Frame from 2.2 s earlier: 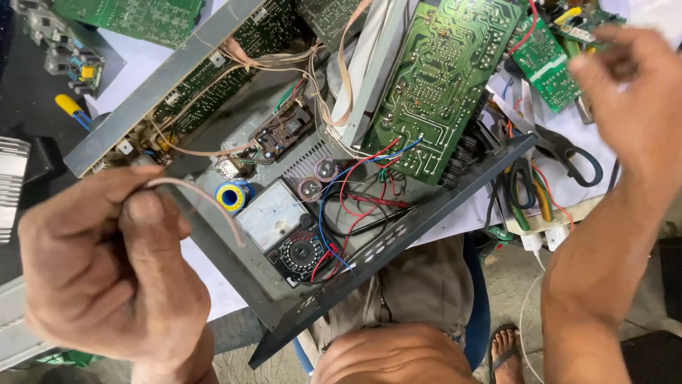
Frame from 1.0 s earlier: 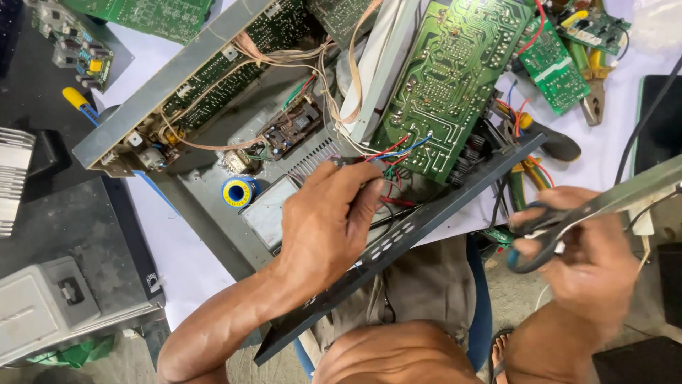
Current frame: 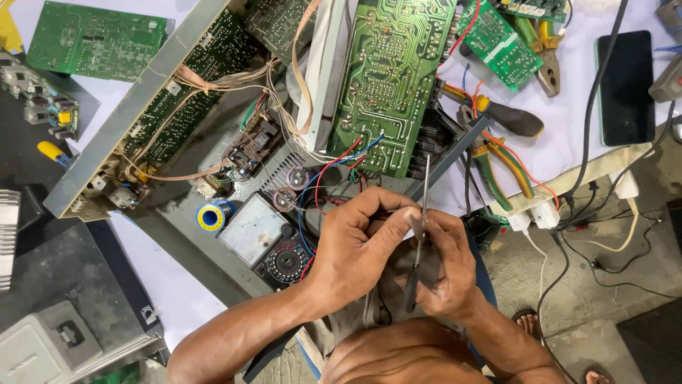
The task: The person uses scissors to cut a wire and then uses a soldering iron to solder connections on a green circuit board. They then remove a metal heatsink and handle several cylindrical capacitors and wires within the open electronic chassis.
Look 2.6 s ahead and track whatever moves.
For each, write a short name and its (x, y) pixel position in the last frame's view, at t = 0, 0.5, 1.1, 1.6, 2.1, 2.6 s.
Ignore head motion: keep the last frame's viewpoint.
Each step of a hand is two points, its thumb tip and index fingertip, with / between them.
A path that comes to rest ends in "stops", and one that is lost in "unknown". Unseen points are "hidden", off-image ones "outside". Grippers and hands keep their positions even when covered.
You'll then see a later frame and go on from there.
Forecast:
scissors with black and teal handles: (421, 233) (431, 237) (431, 236) (436, 235) (443, 230) (436, 236)
left hand: (410, 214)/(413, 218) (426, 222)/(426, 225) (426, 222)/(424, 229) (442, 264)/(430, 216) (412, 231)/(397, 249) (406, 215)/(416, 212)
right hand: (403, 277)/(428, 220) (415, 287)/(432, 230) (407, 281)/(435, 228) (412, 281)/(429, 235) (433, 266)/(431, 223) (413, 283)/(429, 217)

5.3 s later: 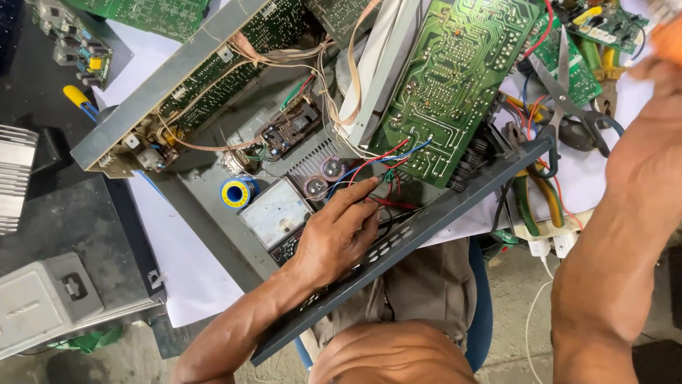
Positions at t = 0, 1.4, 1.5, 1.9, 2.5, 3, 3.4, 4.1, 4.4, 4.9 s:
left hand: (376, 213)/(375, 209) (355, 208)/(358, 202) (356, 209)/(358, 203) (356, 210)/(359, 204) (357, 210)/(358, 204) (358, 212)/(361, 206) stops

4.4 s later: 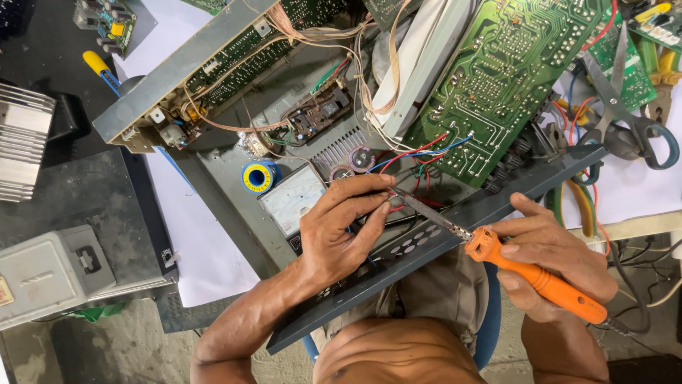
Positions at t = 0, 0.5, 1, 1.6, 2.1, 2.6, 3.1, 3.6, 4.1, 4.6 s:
short pale pink wire: (390, 191) (392, 193) (391, 192) (393, 194) (396, 172) hidden hidden hidden hidden hidden
orange soldering iron: (491, 250) (490, 250) (491, 250) (492, 251) (546, 222) (575, 167) (552, 165) (549, 165) stops
left hand: (385, 205)/(388, 199) (386, 206)/(388, 202) (386, 206)/(389, 202) (386, 208)/(391, 204) (389, 182)/(394, 173) (412, 142)/(422, 143) (419, 136)/(428, 136) (413, 141)/(424, 143) stops
right hand: (507, 271)/(503, 254) (504, 274)/(501, 255) (507, 272)/(505, 256) (507, 273)/(506, 255) (561, 249)/(569, 220) (581, 175)/(600, 157) (548, 174)/(572, 154) (542, 180)/(563, 156) stops

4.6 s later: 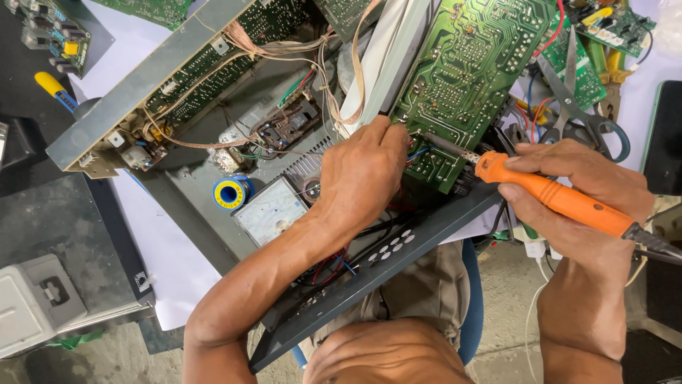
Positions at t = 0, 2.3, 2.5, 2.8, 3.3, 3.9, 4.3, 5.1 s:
large green circuit board with metal heatsink: (464, 89) (464, 89) (464, 89) (461, 83) (476, 83) (409, 100) (432, 114) (508, 92)
left hand: (379, 154)/(389, 155) (398, 143)/(391, 150) (408, 145)/(396, 149) (387, 122)/(369, 106) (375, 117)/(367, 98) (343, 110)/(343, 108) (337, 171)/(334, 113) (337, 179)/(337, 136)

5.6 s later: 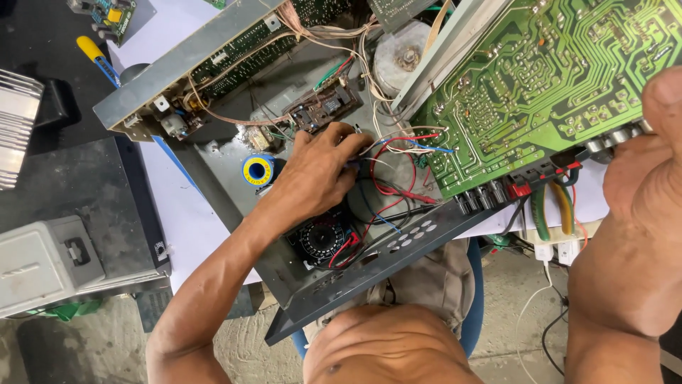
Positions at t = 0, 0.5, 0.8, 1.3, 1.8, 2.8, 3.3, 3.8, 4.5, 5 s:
large green circuit board with metal heatsink: (533, 91) (434, 121) (356, 184) (328, 230) (329, 213) stops
purple cylindrical capacitor: hidden (320, 135) (328, 120) (342, 95) (344, 93) (373, 51) (468, 69) (457, 73) stops
purple cylindrical capacitor: hidden (309, 164) hidden hidden hidden (419, 60) (507, 66) (491, 78) (472, 146) (508, 146)
left hand: (346, 169)/(368, 141) (304, 141)/(323, 120) (308, 126)/(311, 92) (336, 139)/(350, 108) (331, 130)/(332, 85) (318, 109)/(315, 82) (260, 139)/(287, 94) (398, 159)/(396, 165) (401, 166)/(393, 166) (397, 168)/(395, 161)
right hand: (675, 112)/(665, 84) (461, 157)/(490, 106) (373, 258)/(382, 221) (321, 324)/(327, 282) (333, 116)/(313, 71) (380, 60)/(376, 42) (475, 81)/(482, 43) (463, 92)/(484, 79) (441, 148)/(455, 134) (479, 152)/(487, 140)

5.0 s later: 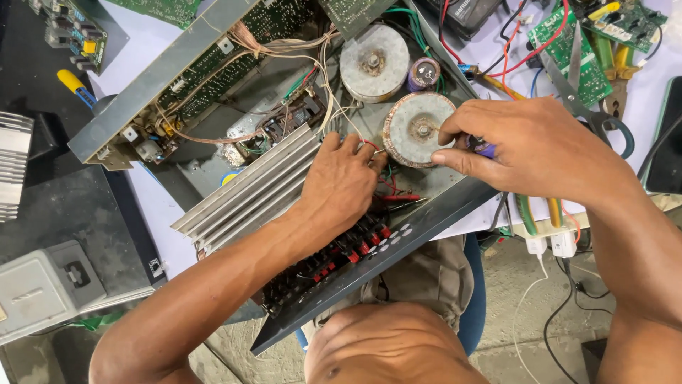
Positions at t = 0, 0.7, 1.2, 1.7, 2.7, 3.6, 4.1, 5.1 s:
purple cylindrical capacitor: (478, 146) (474, 151) (509, 125) (468, 158) (469, 166) stops
left hand: (371, 175)/(371, 166) (371, 182)/(386, 156) (367, 179)/(377, 154) (363, 183)/(381, 154) (337, 207)/(355, 168) (248, 228)/(213, 205) (287, 198)/(266, 169) (300, 188)/(294, 139)
right hand: (440, 158)/(448, 145) (437, 160)/(444, 145) (483, 139)/(476, 101) (481, 141)/(470, 119) (563, 158)/(575, 141) (513, 208)/(519, 202) (495, 222)/(505, 214) outside/(666, 267)

